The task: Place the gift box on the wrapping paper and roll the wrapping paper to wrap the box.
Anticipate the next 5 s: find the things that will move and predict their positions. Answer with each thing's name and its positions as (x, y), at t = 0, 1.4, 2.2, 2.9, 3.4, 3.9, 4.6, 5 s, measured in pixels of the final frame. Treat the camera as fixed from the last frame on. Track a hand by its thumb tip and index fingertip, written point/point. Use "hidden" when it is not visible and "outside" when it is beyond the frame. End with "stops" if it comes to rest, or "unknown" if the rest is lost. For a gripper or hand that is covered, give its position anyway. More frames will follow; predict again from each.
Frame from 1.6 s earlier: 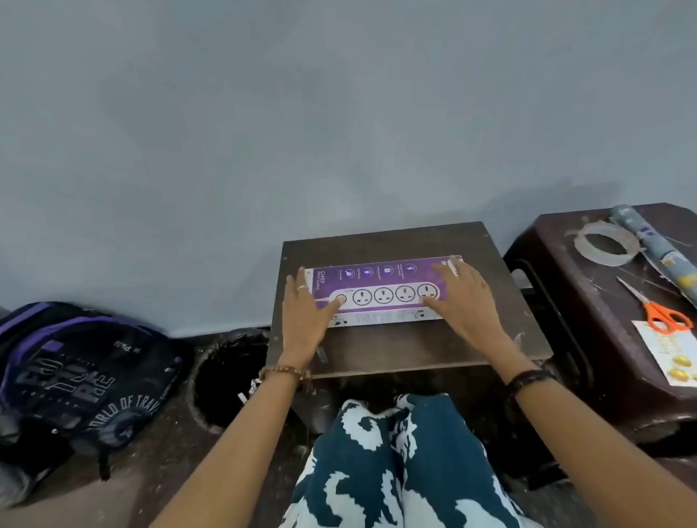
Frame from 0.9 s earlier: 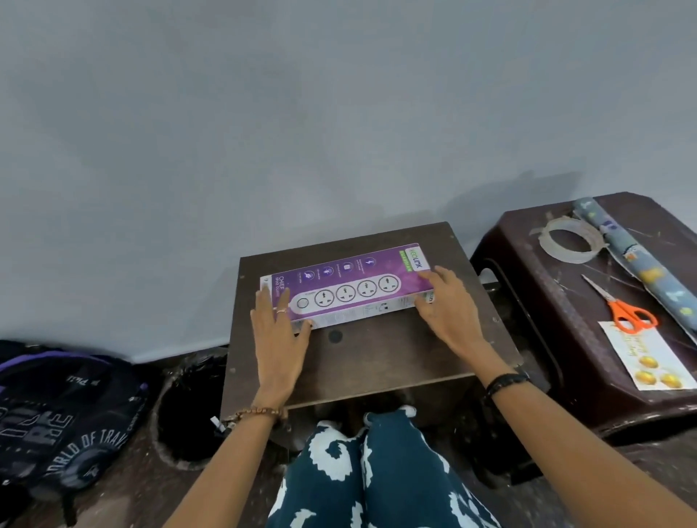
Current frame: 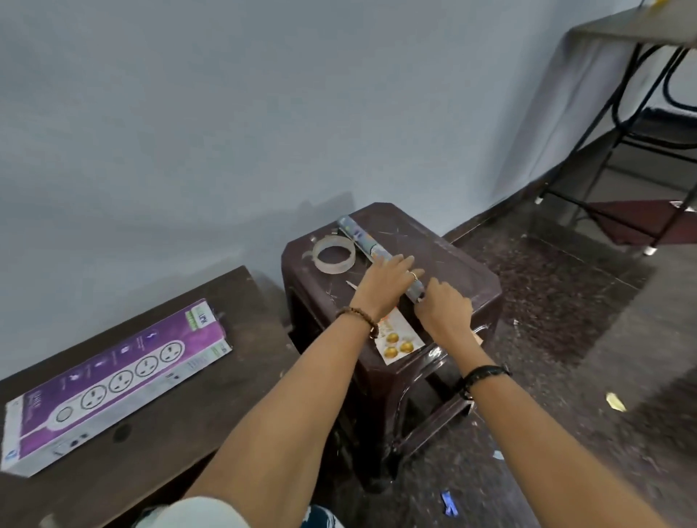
purple and white power strip box: (118, 383) (99, 385) (48, 339) (124, 397) (86, 424) (94, 429) (93, 422) (113, 404)
blue animal-print wrapping paper: (390, 263) (26, 490) (63, 443) (50, 504) (42, 498) outside (67, 499) (65, 502)
left hand: (393, 278)/(420, 262) (107, 475)/(114, 435) (133, 451)/(140, 412) (142, 476)/(129, 432) (147, 479)/(108, 420) (140, 474)/(135, 432) (144, 477)/(131, 432) (163, 491)/(148, 432)
right hand: (423, 297)/(431, 290) (127, 389)/(101, 358) (86, 372)/(36, 306) (140, 434)/(101, 369) (55, 432)/(91, 399) (76, 426)/(116, 409) (123, 435)/(90, 400) (158, 417)/(88, 404)

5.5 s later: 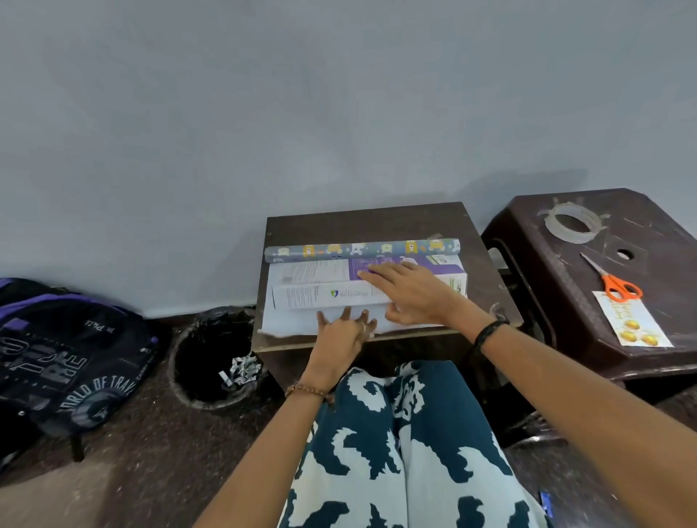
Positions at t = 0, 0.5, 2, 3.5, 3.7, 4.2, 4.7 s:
purple and white power strip box: (368, 283) (373, 264) (377, 262) (372, 262) (372, 266) (358, 266) (361, 256)
blue animal-print wrapping paper: (368, 311) (368, 305) (380, 311) (382, 292) (381, 297) (378, 296) (375, 295)
left hand: (370, 327)/(373, 317) (372, 330)/(373, 329) (365, 213)/(371, 192) (394, 288)/(390, 263) (382, 302)/(391, 279) (374, 302)/(368, 294) (378, 302)/(369, 287)
right hand: (393, 311)/(369, 273) (392, 285)/(367, 260) (383, 232)/(388, 222) (393, 196)/(374, 180) (383, 244)/(376, 214) (380, 276)/(371, 246) (376, 240)/(368, 221)

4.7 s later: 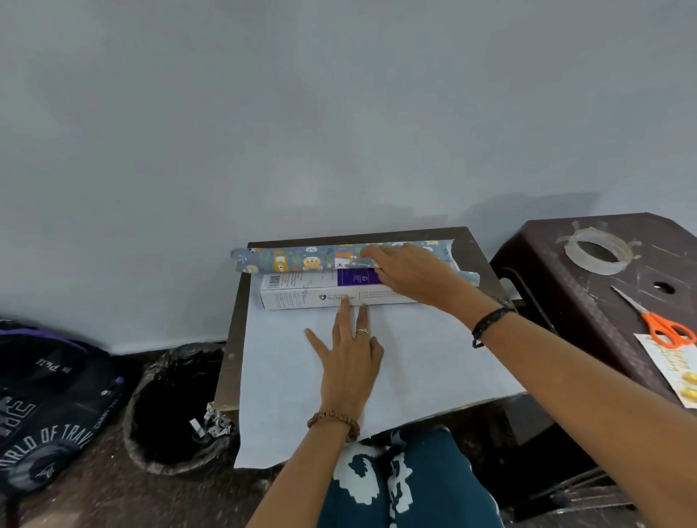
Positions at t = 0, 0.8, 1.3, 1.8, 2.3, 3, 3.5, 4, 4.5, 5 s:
purple and white power strip box: (354, 288) (353, 288) (364, 296) (359, 298) (357, 299) (358, 302) (362, 310) (360, 310) (367, 348) (365, 383)
blue animal-print wrapping paper: (370, 335) (370, 331) (372, 327) (370, 329) (368, 330) (368, 332) (372, 341) (371, 338) (378, 371) (380, 405)
left hand: (373, 344)/(363, 325) (363, 326)/(340, 287) (355, 324)/(343, 294) (358, 324)/(351, 295) (379, 330)/(359, 311) (381, 340)/(367, 333) (409, 373)/(372, 322) (391, 423)/(400, 384) (440, 452)/(401, 461) (454, 501)/outside
right hand: (372, 269)/(362, 247) (373, 271)/(369, 246) (416, 274)/(411, 271) (382, 287)/(380, 266) (385, 284)/(382, 266) (391, 295)/(381, 278) (400, 299)/(387, 281) (402, 304)/(383, 287) (392, 320)/(393, 305) (384, 362)/(390, 328)

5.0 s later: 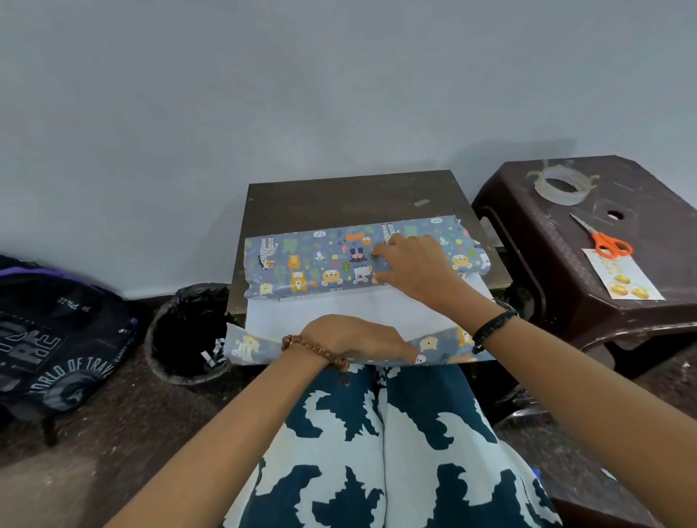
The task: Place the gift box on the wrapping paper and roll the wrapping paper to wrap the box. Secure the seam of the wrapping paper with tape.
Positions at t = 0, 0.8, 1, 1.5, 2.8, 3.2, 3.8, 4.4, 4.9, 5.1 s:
purple and white power strip box: (354, 288) (358, 276) (357, 274) (358, 271) hidden hidden hidden hidden hidden hidden
blue animal-print wrapping paper: (365, 294) (368, 286) (367, 284) (366, 285) (377, 283) stops
clear tape roll: (563, 184) (563, 184) (563, 184) (563, 184) (563, 184) (564, 183) (552, 178) (445, 190) stops
orange-handled scissors: (602, 240) (602, 240) (602, 240) (602, 240) (602, 240) (602, 240) (602, 240) (602, 240) (602, 240) (624, 244)
left hand: (420, 355)/(390, 372) (357, 318)/(366, 285) (356, 317)/(367, 284) (353, 320)/(368, 289) (441, 207)/(432, 217) (546, 168)/(537, 171) (539, 165)/(533, 165) (430, 186)/(425, 187) (526, 160)/(533, 164) (568, 189)/(573, 193)
right hand: (369, 269)/(375, 245) (378, 257)/(381, 236) (376, 256)/(380, 234) (385, 252)/(380, 229) (454, 191)/(449, 195) (594, 162)/(588, 174) (571, 159)/(576, 181) (466, 178)/(474, 186) (541, 164)/(546, 165) (592, 200)/(594, 196)

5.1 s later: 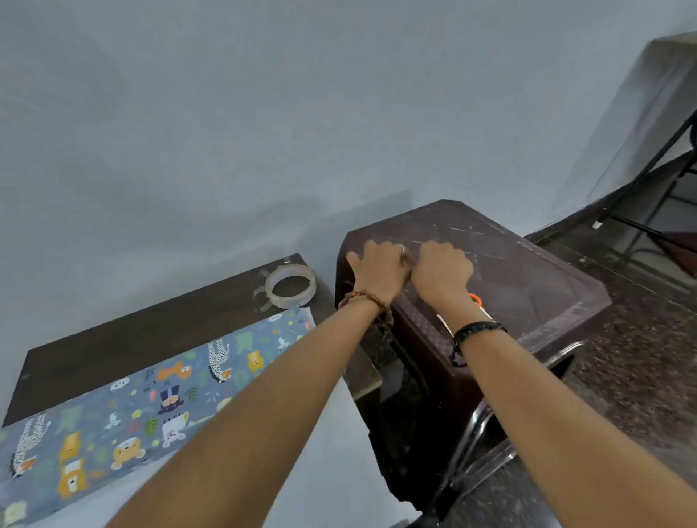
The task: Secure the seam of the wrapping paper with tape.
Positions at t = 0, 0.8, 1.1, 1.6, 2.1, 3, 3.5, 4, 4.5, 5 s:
blue animal-print wrapping paper: (212, 435) (212, 448) (206, 457) (208, 466) (211, 466) (211, 473) (224, 464) stops
clear tape roll: (291, 285) (291, 285) (291, 285) (291, 285) (291, 285) (291, 285) (306, 278) (311, 279) (293, 277) (300, 280)
orange-handled scissors: (474, 299) (349, 304) (341, 332) (351, 356) stops
left hand: (402, 258)/(411, 258) (308, 336)/(309, 297) (220, 403)/(241, 385) (231, 513)/(254, 465) (230, 504)/(246, 440) (168, 401)/(172, 365) (182, 380)/(186, 366) (190, 366)/(194, 364) stops
right hand: (428, 261)/(430, 255) (350, 306)/(358, 303) (343, 330)/(354, 332) (261, 338)/(254, 338) (210, 411)/(180, 386) (206, 419)/(209, 400) (256, 293)/(252, 284) (265, 284)/(267, 277) (256, 281)/(247, 299) (264, 285)/(252, 303)

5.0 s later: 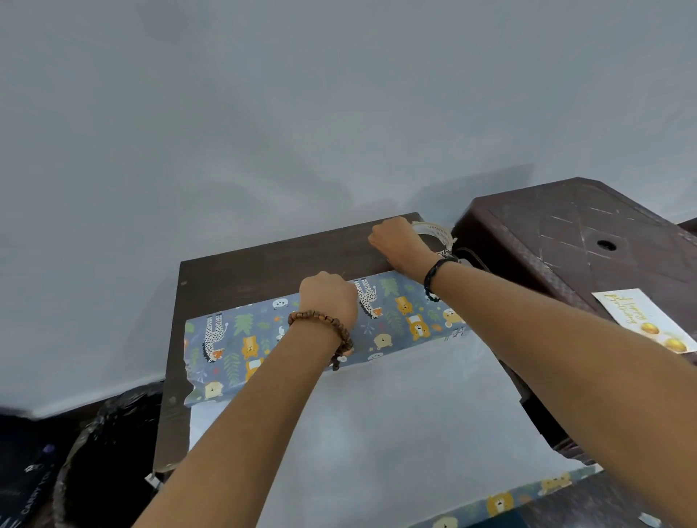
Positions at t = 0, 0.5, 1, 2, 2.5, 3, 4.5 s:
blue animal-print wrapping paper: (359, 392) (358, 392) (367, 400) (361, 395) (358, 386) (357, 382) (364, 421)
left hand: (345, 298)/(341, 293) (339, 302)/(337, 292) (349, 345)/(346, 297) (347, 346)/(346, 300) (365, 354)/(343, 306) (362, 359)/(344, 311) (435, 506)/(384, 469)
right hand: (397, 237)/(391, 252) (371, 230)/(375, 239) (386, 287)/(389, 290) (366, 354)/(368, 354) (364, 350)/(373, 351) (365, 353)/(371, 350) (390, 438)/(389, 420)

